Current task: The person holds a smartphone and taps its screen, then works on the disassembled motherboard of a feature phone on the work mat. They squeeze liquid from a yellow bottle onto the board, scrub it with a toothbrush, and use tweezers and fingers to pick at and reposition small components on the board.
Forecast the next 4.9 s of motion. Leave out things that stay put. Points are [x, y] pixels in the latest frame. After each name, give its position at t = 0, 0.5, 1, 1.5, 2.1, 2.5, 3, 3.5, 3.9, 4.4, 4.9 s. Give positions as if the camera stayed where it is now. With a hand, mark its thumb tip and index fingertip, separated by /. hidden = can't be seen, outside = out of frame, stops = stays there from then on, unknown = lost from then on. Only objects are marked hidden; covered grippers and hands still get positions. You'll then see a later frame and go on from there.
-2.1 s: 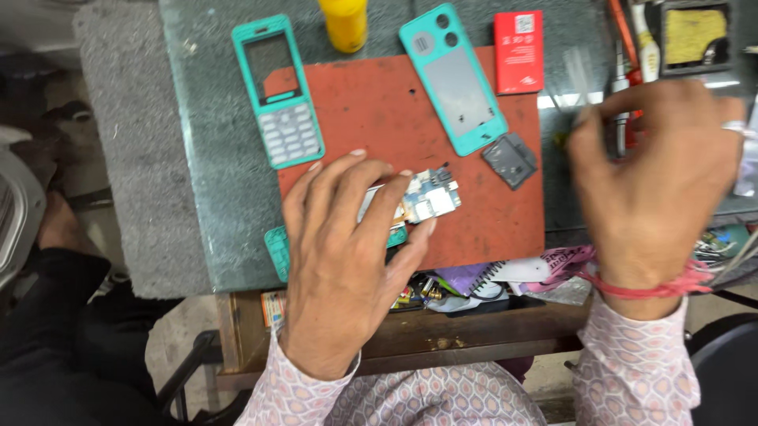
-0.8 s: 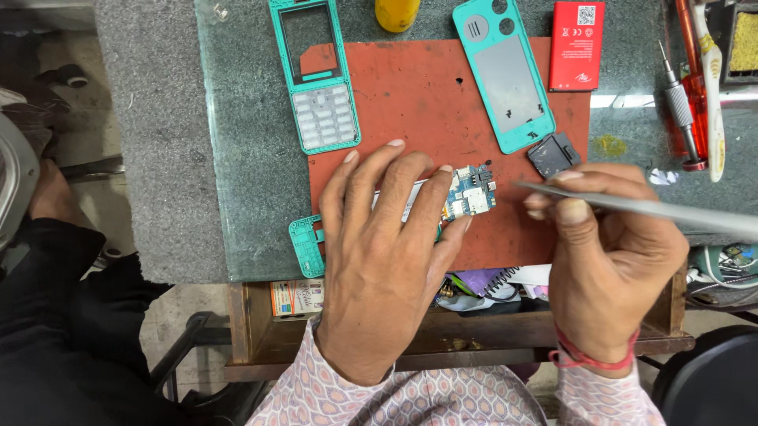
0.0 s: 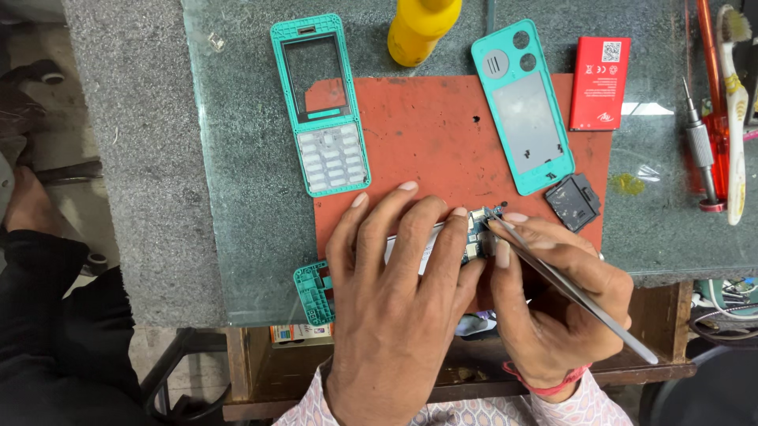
metal tweezers: [573, 290] [577, 287] [577, 285] [574, 286] [685, 217] [672, 116] stops
flat metal scalpel tool: hidden hidden hidden hidden hidden hidden hidden hidden outside [730, 343] [602, 349]
left hand: [480, 268]/[457, 219] [481, 266]/[456, 221] [475, 264]/[457, 221] [477, 264]/[455, 220] [479, 266]/[458, 220] [505, 288]/[474, 216] outside [151, 181]/[100, 126] outside [499, 402]/[505, 375] [487, 360]/[493, 338]
right hand: [505, 242]/[559, 242] [504, 242]/[556, 240] [500, 239]/[544, 237] [500, 240]/[540, 235] [642, 199]/[685, 181] [729, 119]/[757, 118] outside outside outside outside [579, 333]/[609, 327]

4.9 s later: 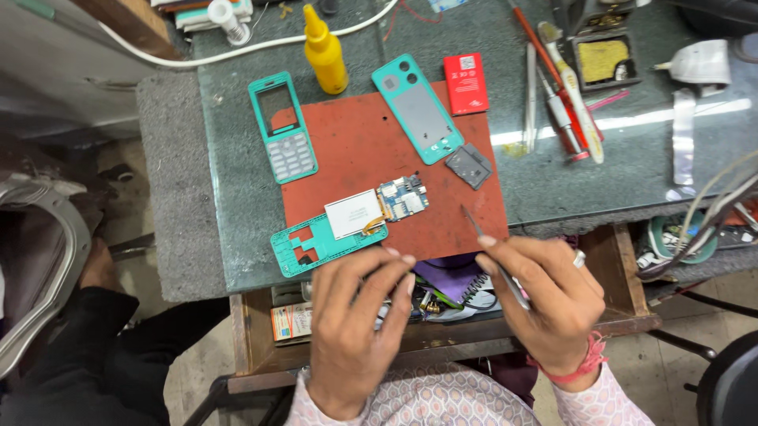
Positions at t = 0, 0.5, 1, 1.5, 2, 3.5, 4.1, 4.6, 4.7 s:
flat metal scalpel tool: [497, 260] [527, 281] [465, 224] [463, 230] [460, 231] [456, 217] [453, 226] [447, 226] [438, 233]
left hand: [411, 282]/[403, 254] [397, 225]/[376, 175] [399, 218]/[371, 178] [401, 224]/[376, 189] [403, 225]/[376, 192] [393, 219]/[366, 178] [396, 220]/[367, 178] [393, 214]/[364, 178] [387, 213]/[364, 177]
right hand: [484, 256]/[491, 237] [484, 244]/[480, 228] [424, 205]/[433, 193] [419, 207]/[433, 200] [417, 205]/[431, 199] [412, 200]/[418, 197] [413, 204]/[420, 197] [407, 202]/[414, 193] [403, 208]/[407, 195]

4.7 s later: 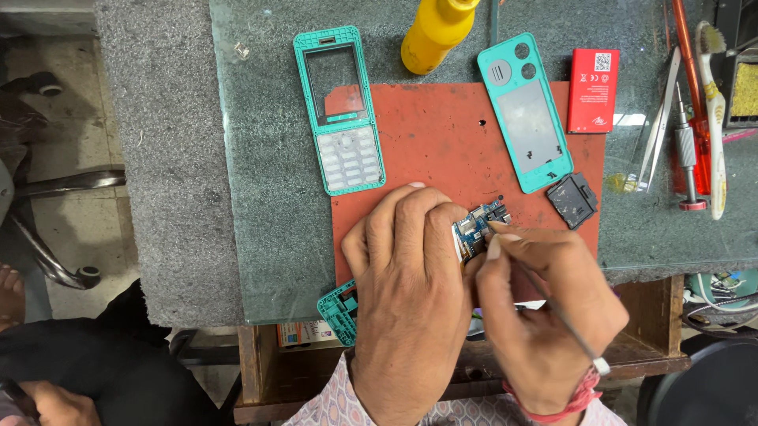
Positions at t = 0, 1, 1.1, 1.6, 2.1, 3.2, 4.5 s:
flat metal scalpel tool: [550, 301] [565, 285] [566, 282] [574, 274] [574, 289] [571, 284] [671, 300]
blue phone motherboard with attached display: [464, 238] [464, 238] [464, 238] [464, 238] [464, 238] [464, 241] [495, 252]
right hand: [494, 251]/[507, 239] [504, 240]/[514, 235] [504, 240]/[514, 234] [505, 238]/[518, 237] [504, 242]/[522, 242] [504, 236]/[515, 240] [574, 253]/[592, 251]

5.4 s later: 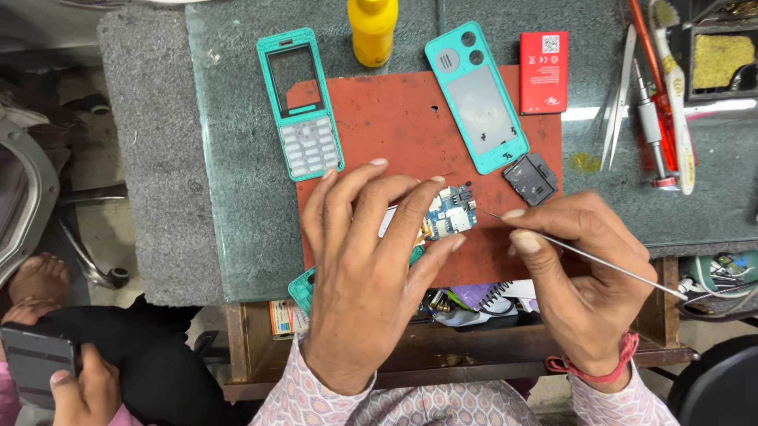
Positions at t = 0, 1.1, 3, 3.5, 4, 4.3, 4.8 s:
flat metal scalpel tool: [586, 254] [531, 267] [599, 114] stops
left hand: [452, 245]/[435, 188] [462, 243]/[423, 197] [425, 287]/[375, 218] [447, 238]/[420, 185] [447, 233]/[415, 185] [446, 234]/[415, 188] [442, 239]/[413, 188]
right hand: [517, 228]/[521, 215] [487, 234]/[494, 216] unknown

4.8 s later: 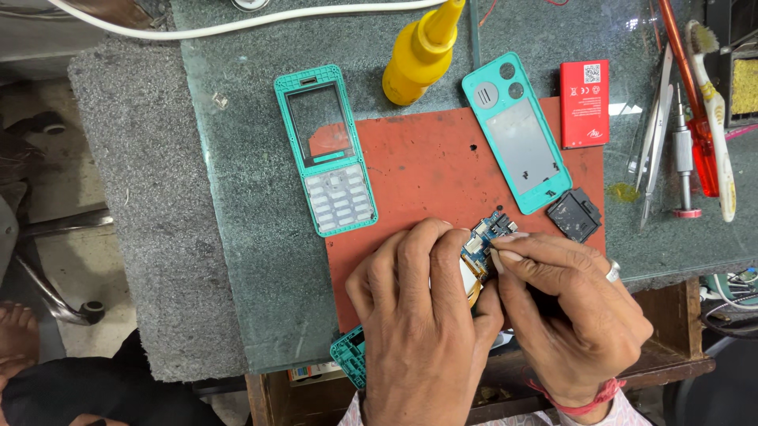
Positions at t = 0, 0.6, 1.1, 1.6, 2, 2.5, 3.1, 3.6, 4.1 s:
left hand: [485, 284]/[456, 236] [478, 337]/[460, 239] [469, 332]/[461, 239] [471, 326]/[461, 239] [484, 327]/[460, 240] [489, 328]/[461, 241] [480, 324]/[459, 243] stops
right hand: [498, 253]/[516, 251] [487, 266]/[492, 257] [499, 282]/[488, 254] [503, 268]/[504, 255] [519, 250]/[521, 231] [516, 247]/[519, 230] [520, 286]/[506, 256] [529, 246]/[520, 226] [522, 236]/[520, 224]

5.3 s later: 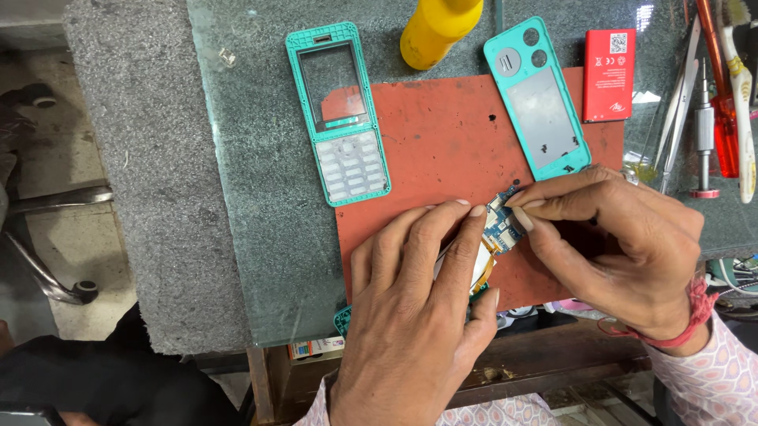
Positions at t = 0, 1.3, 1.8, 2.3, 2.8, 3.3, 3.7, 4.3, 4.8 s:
right hand: [527, 217]/[544, 205] [523, 224]/[537, 209] [527, 218]/[545, 205] [526, 222]/[538, 208] [519, 223]/[534, 212] [523, 220]/[543, 210] [523, 222]/[541, 209] [522, 221]/[540, 209] [515, 223]/[536, 220]

